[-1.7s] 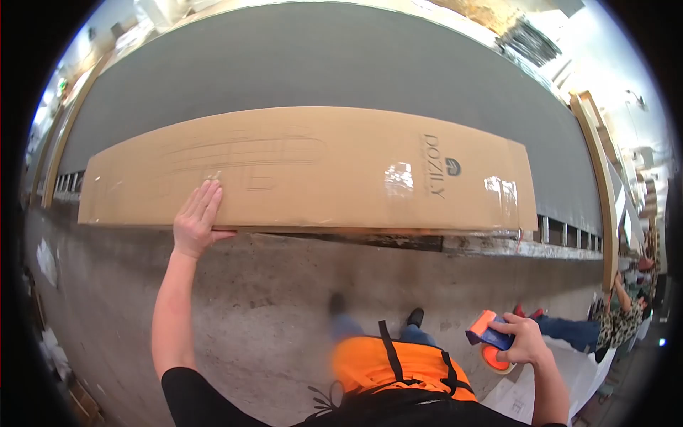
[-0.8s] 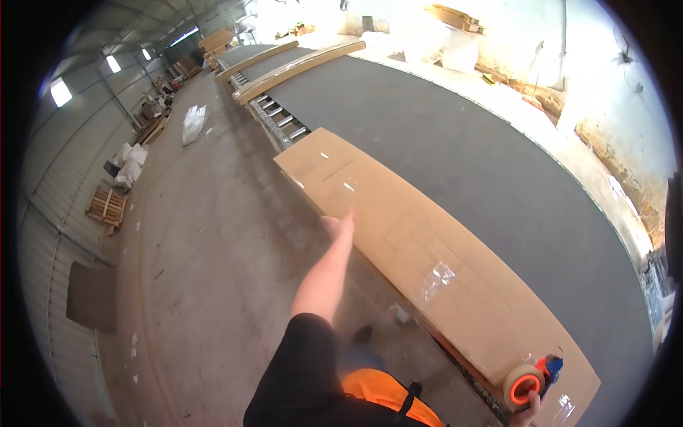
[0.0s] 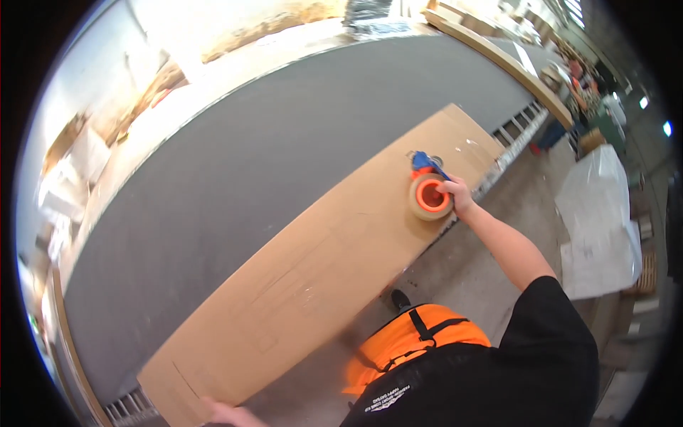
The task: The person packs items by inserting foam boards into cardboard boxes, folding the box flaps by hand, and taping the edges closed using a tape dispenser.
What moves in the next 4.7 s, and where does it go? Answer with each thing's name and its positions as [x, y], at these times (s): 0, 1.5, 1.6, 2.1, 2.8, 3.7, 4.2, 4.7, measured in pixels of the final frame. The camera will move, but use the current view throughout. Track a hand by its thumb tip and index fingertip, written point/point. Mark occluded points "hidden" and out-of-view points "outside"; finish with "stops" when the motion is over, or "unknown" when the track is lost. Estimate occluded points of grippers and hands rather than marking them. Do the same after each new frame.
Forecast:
long cardboard box with Dozily logo: [326, 262] [287, 265] [278, 272] [276, 293] [344, 343] [275, 315] [226, 295] [248, 297]
orange and blue tape dispenser: [430, 189] [363, 226] stops
left hand: [201, 403]/[200, 408] [360, 302]/[315, 266] [358, 304]/[314, 266] [345, 339]/[314, 318] [462, 389]/[440, 382] [416, 385]/[397, 381] [340, 416]/[318, 403] [349, 403]/[333, 380]
right hand: [437, 189]/[427, 181] [420, 142]/[425, 144] [421, 141]/[428, 147] [470, 219]/[472, 221] [482, 331]/[470, 299] [418, 362]/[405, 364] [373, 379]/[357, 374] [392, 363]/[384, 348]

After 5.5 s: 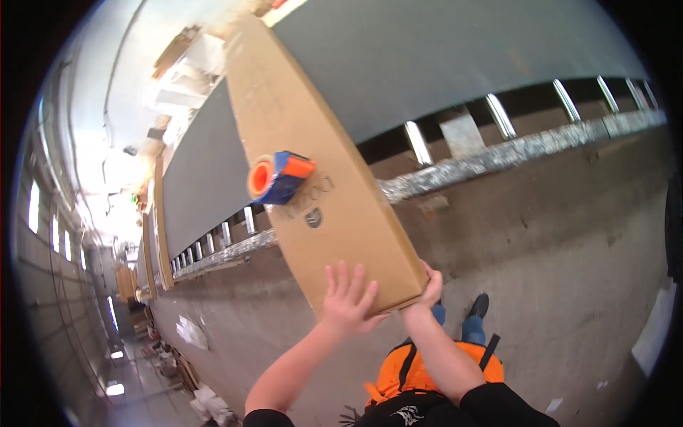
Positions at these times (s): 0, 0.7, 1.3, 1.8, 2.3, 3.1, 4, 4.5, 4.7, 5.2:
long cardboard box with Dozily logo: [280, 128] [240, 133] [240, 151] [232, 164] [231, 161] [218, 179] [212, 200] [221, 181] [229, 169] [226, 187]
orange and blue tape dispenser: [277, 177] [285, 164] [359, 224] [365, 301] [413, 288] [329, 339] [345, 310] [407, 293] [383, 274] [317, 342]
left hand: [387, 315]/[374, 280] [405, 292]/[397, 259] [393, 288]/[379, 253] [385, 283]/[344, 241] [387, 286]/[357, 246] [329, 308]/[288, 271] [304, 307]/[279, 260] [312, 311]/[281, 277] [308, 313]/[279, 279] [361, 320]/[369, 305]
right hand: [432, 267]/[416, 256] [284, 165]/[304, 146] [380, 231]/[377, 189] [380, 291]/[382, 269] [421, 290]/[423, 276] [350, 340]/[340, 313] [357, 322]/[360, 307] [425, 295]/[414, 252] [406, 270]/[384, 242] [321, 343]/[330, 314]

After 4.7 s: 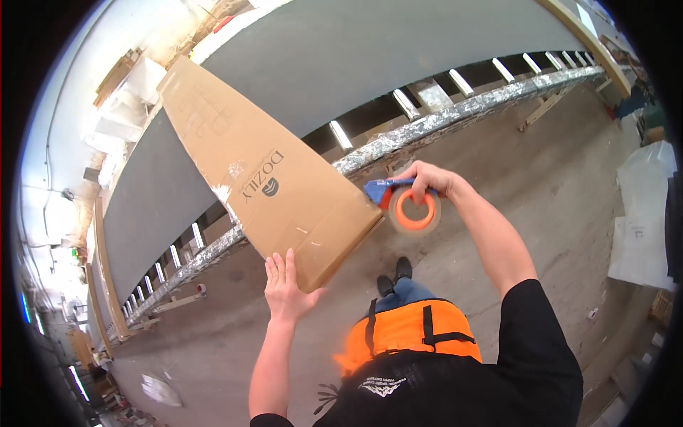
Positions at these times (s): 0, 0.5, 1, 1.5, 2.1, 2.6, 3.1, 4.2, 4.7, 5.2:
long cardboard box with Dozily logo: [226, 133] [245, 129] [230, 149] [209, 163] [199, 171] [192, 174] [193, 172] [187, 189] [185, 195] [172, 195]
orange and blue tape dispenser: [407, 204] [350, 309] [317, 315] [274, 327] [286, 320] [295, 315] hidden [346, 329] [304, 293] [276, 338]
left hand: [321, 292]/[287, 252] [401, 253]/[403, 236] [371, 223]/[370, 217] [325, 271]/[326, 262] [284, 279]/[304, 279] [271, 300]/[295, 263] [278, 289]/[291, 255] [292, 298]/[291, 264] [291, 317]/[272, 269] [285, 297]/[279, 281]
right hand: [423, 198]/[394, 184] [357, 308]/[354, 274] [324, 321]/[329, 289] [279, 331]/[293, 312] [252, 307]/[254, 286] [302, 318]/[303, 292] [256, 306]/[255, 284] [352, 335]/[361, 306] [318, 291]/[293, 271] [292, 344]/[279, 329]

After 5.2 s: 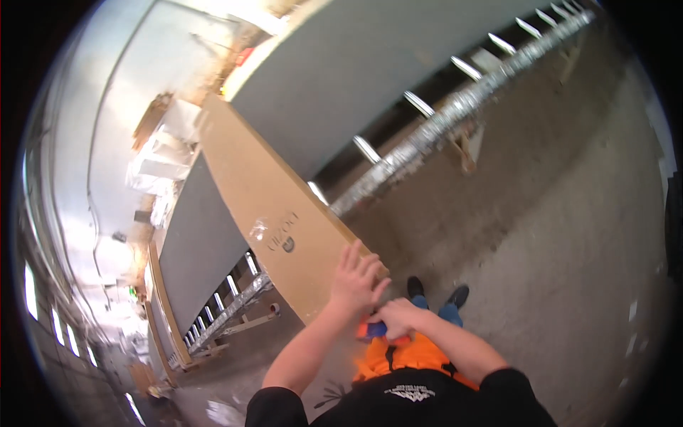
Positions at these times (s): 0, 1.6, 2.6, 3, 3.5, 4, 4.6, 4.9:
long cardboard box with Dozily logo: [251, 187] [255, 137] [267, 140] [256, 135] [292, 126] [287, 184] [301, 209] [293, 222]
orange and blue tape dispenser: [376, 331] hidden [322, 140] stops
left hand: [388, 279]/[380, 262] [381, 199]/[378, 203] [238, 207]/[239, 207] [251, 144]/[242, 137] [262, 125]/[261, 129] [263, 198]/[255, 205] [266, 224]/[264, 237] [262, 213]/[258, 222]
right hand: [395, 335]/[378, 321] [509, 52]/[503, 39] [460, 146]/[489, 139] [431, 149]/[459, 144] [420, 110]/[442, 97] [373, 48]/[375, 42] [312, 77]/[310, 71] [314, 101]/[312, 95]

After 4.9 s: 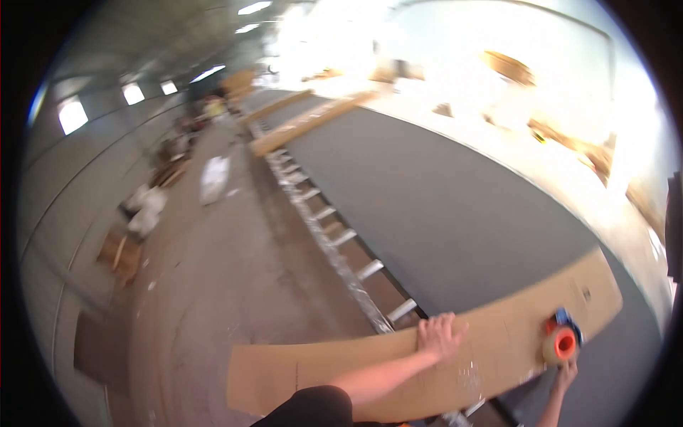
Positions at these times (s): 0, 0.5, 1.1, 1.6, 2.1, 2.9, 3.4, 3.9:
long cardboard box with Dozily logo: [454, 363] [441, 355] [406, 360] [418, 316] [460, 251] [444, 236] [424, 237] [438, 227]
orange and blue tape dispenser: [561, 338] [559, 328] [479, 352] [476, 317] [517, 250] [418, 250] [419, 258] [405, 250]
left hand: [465, 328]/[452, 314] [336, 350]/[325, 334] [249, 396]/[258, 394] [257, 335]/[264, 334] [315, 284]/[312, 289] [149, 200]/[156, 203] [154, 183]/[157, 179] [158, 177]/[162, 165]
right hand: [570, 352]/[575, 343] [563, 336]/[568, 330] [489, 362]/[501, 355] [486, 328]/[497, 323] [529, 254]/[535, 258] [428, 257]/[436, 255] [425, 265]/[436, 267] [414, 256]/[426, 261]

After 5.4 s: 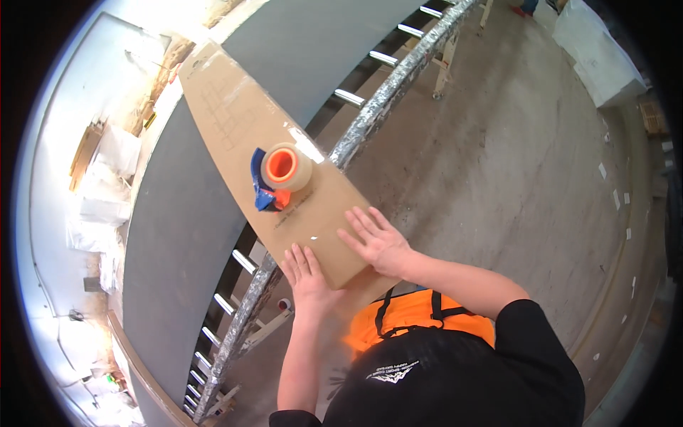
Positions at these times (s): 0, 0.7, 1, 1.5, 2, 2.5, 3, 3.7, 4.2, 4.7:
long cardboard box with Dozily logo: [245, 133] [254, 137] [245, 138] [249, 122] [226, 125] [224, 132] [222, 139] [234, 146] [225, 161] [208, 166]
orange and blue tape dispenser: [281, 175] [281, 175] [281, 175] [281, 175] [281, 175] [327, 149] [363, 218] [412, 242] [424, 267] [312, 280]
left hand: [346, 291]/[302, 250] [338, 291]/[308, 252] [341, 285]/[314, 251] [374, 230]/[360, 204] [380, 235]/[366, 209] [374, 238]/[361, 212] [368, 238]/[341, 206] [360, 240]/[351, 196] [359, 241]/[321, 208] [323, 289]/[287, 257]
right hand: [374, 263]/[347, 234] [387, 243]/[365, 247] [389, 236]/[363, 233] [395, 156]/[395, 158] [293, 134]/[265, 116] [355, 139]/[355, 122] [375, 221]/[371, 201] [390, 263]/[392, 247] [420, 285]/[421, 268] [331, 281]/[330, 257]

